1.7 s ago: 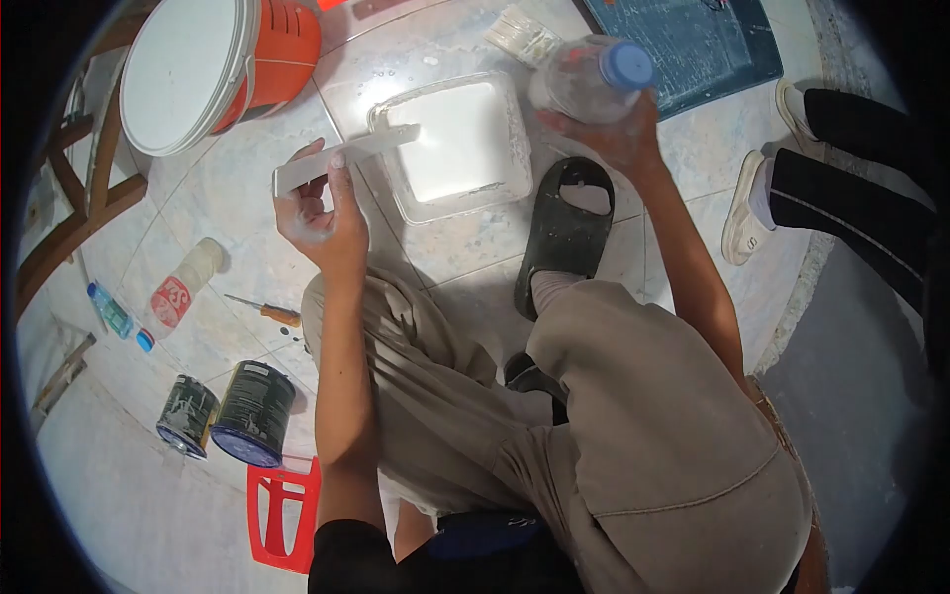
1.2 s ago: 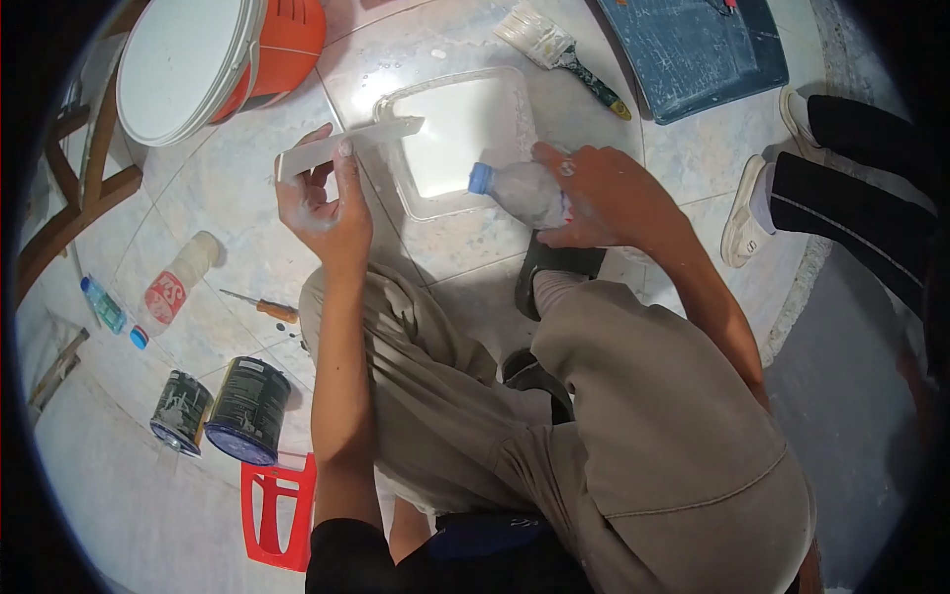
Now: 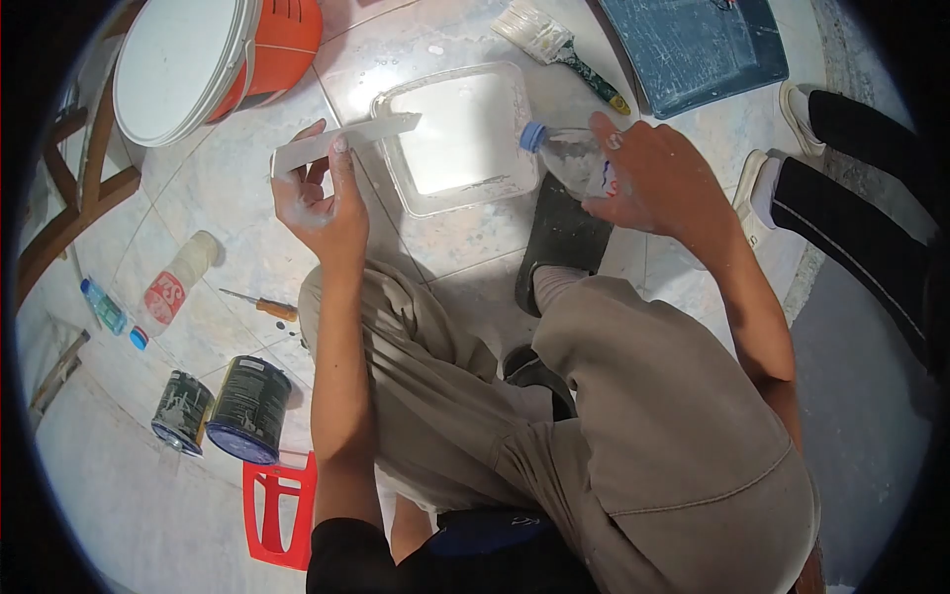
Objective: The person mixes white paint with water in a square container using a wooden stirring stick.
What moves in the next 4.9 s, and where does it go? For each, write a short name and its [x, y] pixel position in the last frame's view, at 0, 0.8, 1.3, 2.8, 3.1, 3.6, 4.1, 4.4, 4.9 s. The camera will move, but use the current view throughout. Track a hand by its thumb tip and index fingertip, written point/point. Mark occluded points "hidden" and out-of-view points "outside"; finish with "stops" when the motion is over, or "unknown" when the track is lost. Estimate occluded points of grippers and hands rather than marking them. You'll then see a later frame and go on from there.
flat wooden stirring stick: [346, 140] [348, 140] [344, 141] [456, 153] [442, 178] [437, 162] [455, 158] [403, 137] [392, 144]
large clear water bottle with blue cap: [591, 163] [537, 171] [621, 170] [627, 111] [640, 124] stops
left hand: [339, 142]/[315, 130] [339, 141]/[318, 131] [338, 142]/[315, 130] [436, 163]/[439, 151] [430, 178]/[442, 162] [430, 168]/[439, 154] [443, 166]/[451, 151] [394, 151]/[403, 126] [393, 154]/[393, 139]
right hand: [601, 203]/[596, 118] [555, 210]/[546, 127] [632, 214]/[639, 130] [591, 137]/[641, 75] [620, 159]/[667, 95] stops

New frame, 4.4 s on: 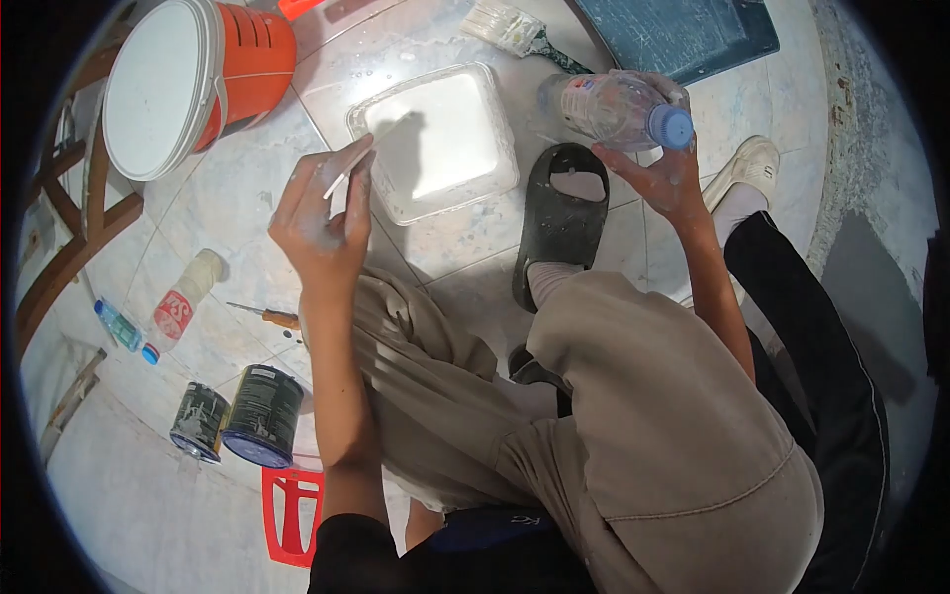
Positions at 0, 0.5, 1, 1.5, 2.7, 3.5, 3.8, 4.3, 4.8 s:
flat wooden stirring stick: [367, 151] [360, 158] [408, 177] [442, 148] [425, 179] [476, 144] [429, 191] [470, 192] [442, 207]
left hand: [361, 165]/[364, 141] [361, 168]/[358, 154] [406, 201]/[413, 178] [317, 159]/[310, 147] [313, 145]/[319, 144] stops
right hand: [599, 150]/[635, 79] [593, 149]/[635, 79] [583, 195]/[612, 160] [482, 165]/[460, 142] [454, 172]/[453, 158] [504, 142]/[508, 135] [469, 195]/[469, 184] [507, 206]/[501, 183] [492, 221]/[480, 197]

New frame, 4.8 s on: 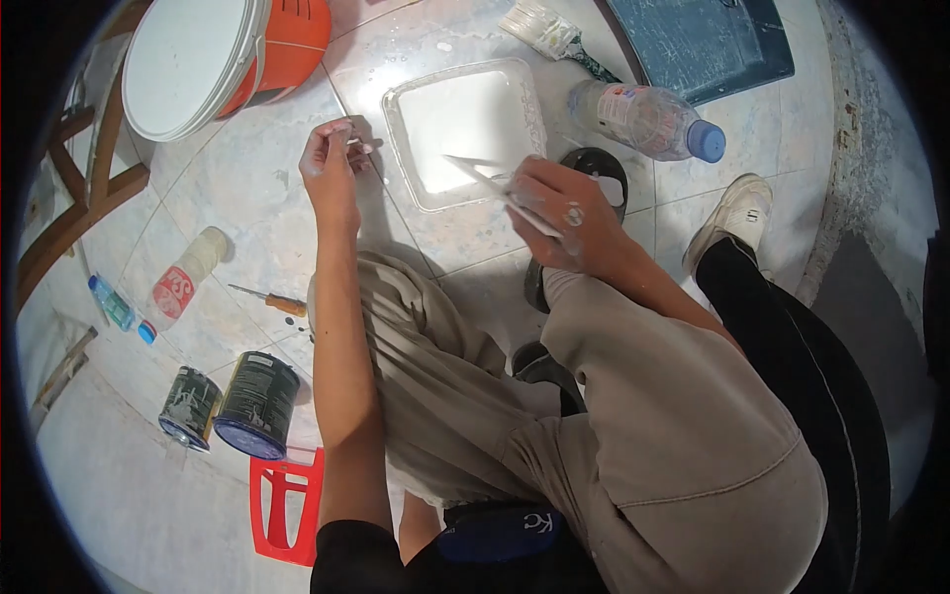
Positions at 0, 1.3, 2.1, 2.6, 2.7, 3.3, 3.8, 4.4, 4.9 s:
flat wooden stirring stick: [499, 192] [515, 151] [485, 177] stops
large clear water bottle with blue cap: [644, 119] [644, 119] [644, 119] [632, 113] [605, 142] [575, 182] [577, 184] [561, 193] [570, 195]
left hand: [342, 125]/[350, 125] [346, 124]/[354, 123] [304, 128]/[339, 104] [350, 120]/[421, 85] [353, 118]/[423, 83] [404, 114]/[451, 93] [437, 123]/[459, 96] [490, 121]/[477, 151] [489, 113]/[508, 126]
right hand: [526, 214]/[520, 189] [531, 205]/[510, 173] [604, 211]/[611, 162] [596, 151]/[621, 80] [596, 187]/[600, 98] [587, 220]/[582, 138] [591, 223]/[583, 139] [580, 234]/[572, 148] [589, 229]/[580, 145]

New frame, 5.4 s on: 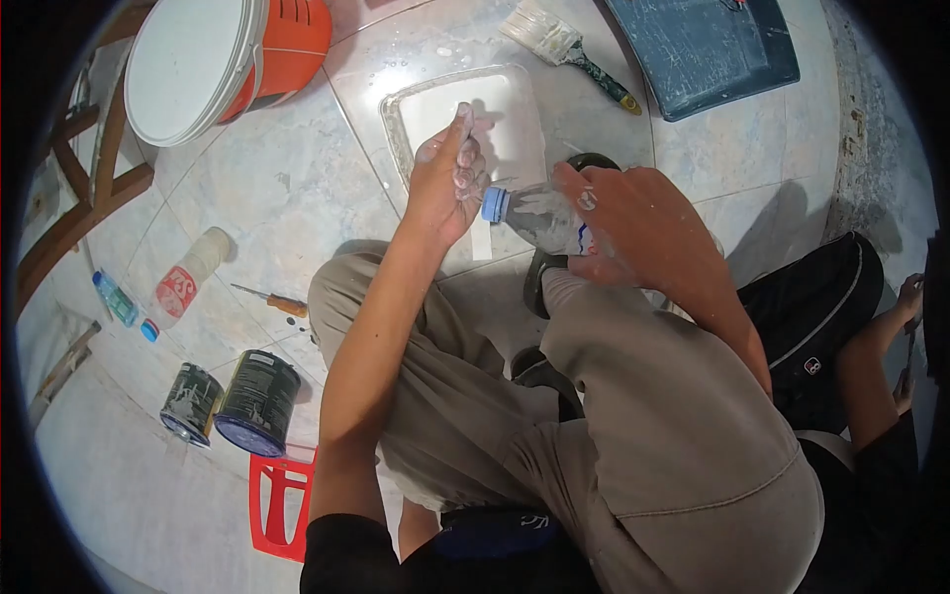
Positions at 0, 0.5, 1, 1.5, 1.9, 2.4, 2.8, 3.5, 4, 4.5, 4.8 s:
large clear water bottle with blue cap: [563, 223] [565, 220] [562, 213] [572, 208] [582, 203] [583, 174] [671, 122] [292, 181] [290, 189] [290, 203] [275, 212]
left hand: [461, 111]/[478, 132] [456, 104]/[460, 143] [465, 101]/[469, 136] [493, 137]/[486, 157] [508, 152]/[497, 152] [473, 158]/[464, 143] [462, 165]/[455, 127] [205, 252]/[214, 159] [212, 249]/[211, 154] [225, 301]/[212, 173] [211, 300]/[201, 177]
right hand: [585, 259]/[566, 172] [585, 250]/[576, 179] [583, 241]/[579, 181] [600, 249]/[585, 156] [615, 251]/[594, 152] [598, 227]/[596, 120] [607, 225]/[614, 48] [497, 108]/[449, 116] [446, 102]/[438, 121] [450, 79]/[459, 101] [430, 106]/[441, 118]

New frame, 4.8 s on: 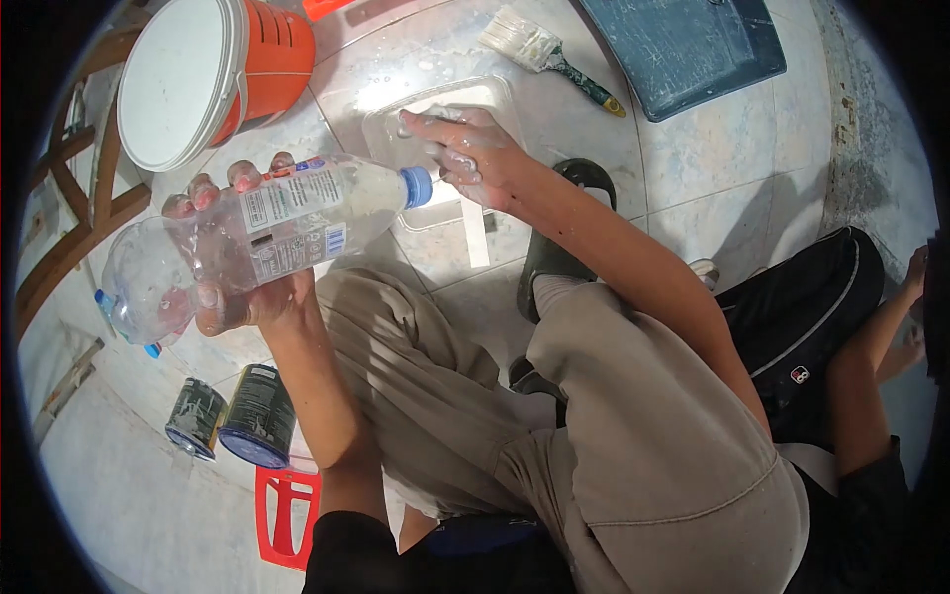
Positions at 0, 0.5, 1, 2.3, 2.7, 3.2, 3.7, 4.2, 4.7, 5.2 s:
large clear water bottle with blue cap: [261, 238] [260, 232] [263, 231] [284, 235] [278, 237] [265, 236] [261, 231] [250, 230] [248, 226] [255, 224]
left hand: [206, 321]/[191, 207] [205, 360]/[183, 210] [210, 317]/[181, 207] [236, 333]/[212, 205] [223, 337]/[205, 209] [196, 312]/[192, 213] [204, 307]/[190, 210] [194, 317]/[180, 215] [189, 303]/[174, 217] [203, 285]/[185, 211]
right hand: [408, 123]/[420, 134] [419, 159]/[424, 160] [406, 106]/[404, 127] [431, 77]/[444, 124] [399, 124]/[402, 151] [396, 175]/[397, 163] [393, 146]/[413, 179] [424, 134]/[410, 172] [413, 155]/[412, 190] [418, 157]/[410, 181]

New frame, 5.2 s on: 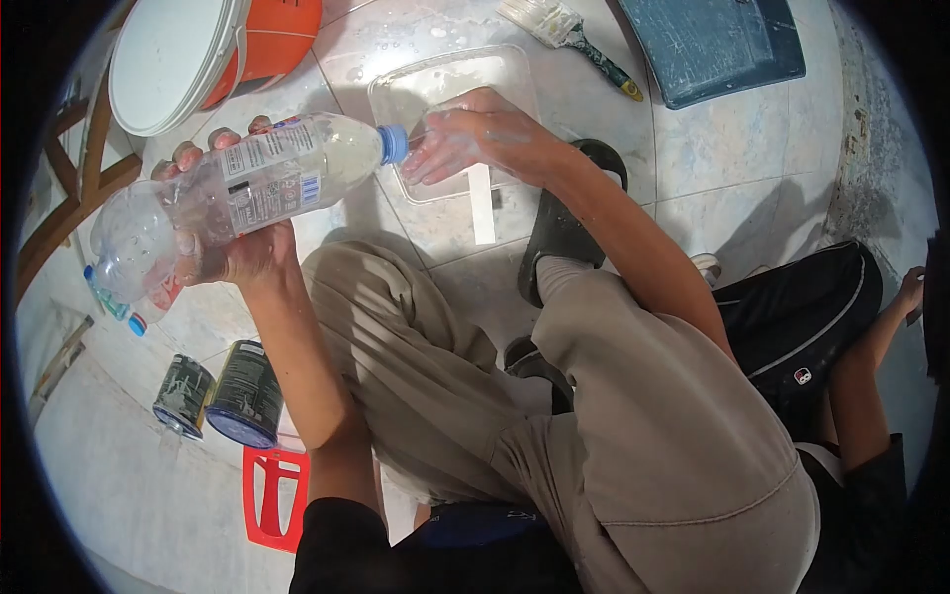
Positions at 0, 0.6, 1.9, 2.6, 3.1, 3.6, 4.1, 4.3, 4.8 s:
flat wooden stirring stick: [481, 186] [481, 186] [485, 118] [514, 97] [488, 170] [480, 144] [515, 91] [483, 125] [522, 104]
large clear water bottle with blue cap: [245, 189] [252, 180] [232, 229] stops
left hand: [185, 258]/[169, 176] [186, 225]/[182, 156] [240, 208]/[282, 175] [357, 164]/[366, 162] [362, 163]/[372, 159] stops
right hand: [427, 123]/[416, 150] [426, 123]/[417, 151] [496, 181]/[512, 172] [567, 150]/[570, 136] [554, 198]/[545, 176] [531, 188]/[521, 154] [582, 167]/[559, 115] [558, 178]/[525, 132] [588, 170]/[561, 118]

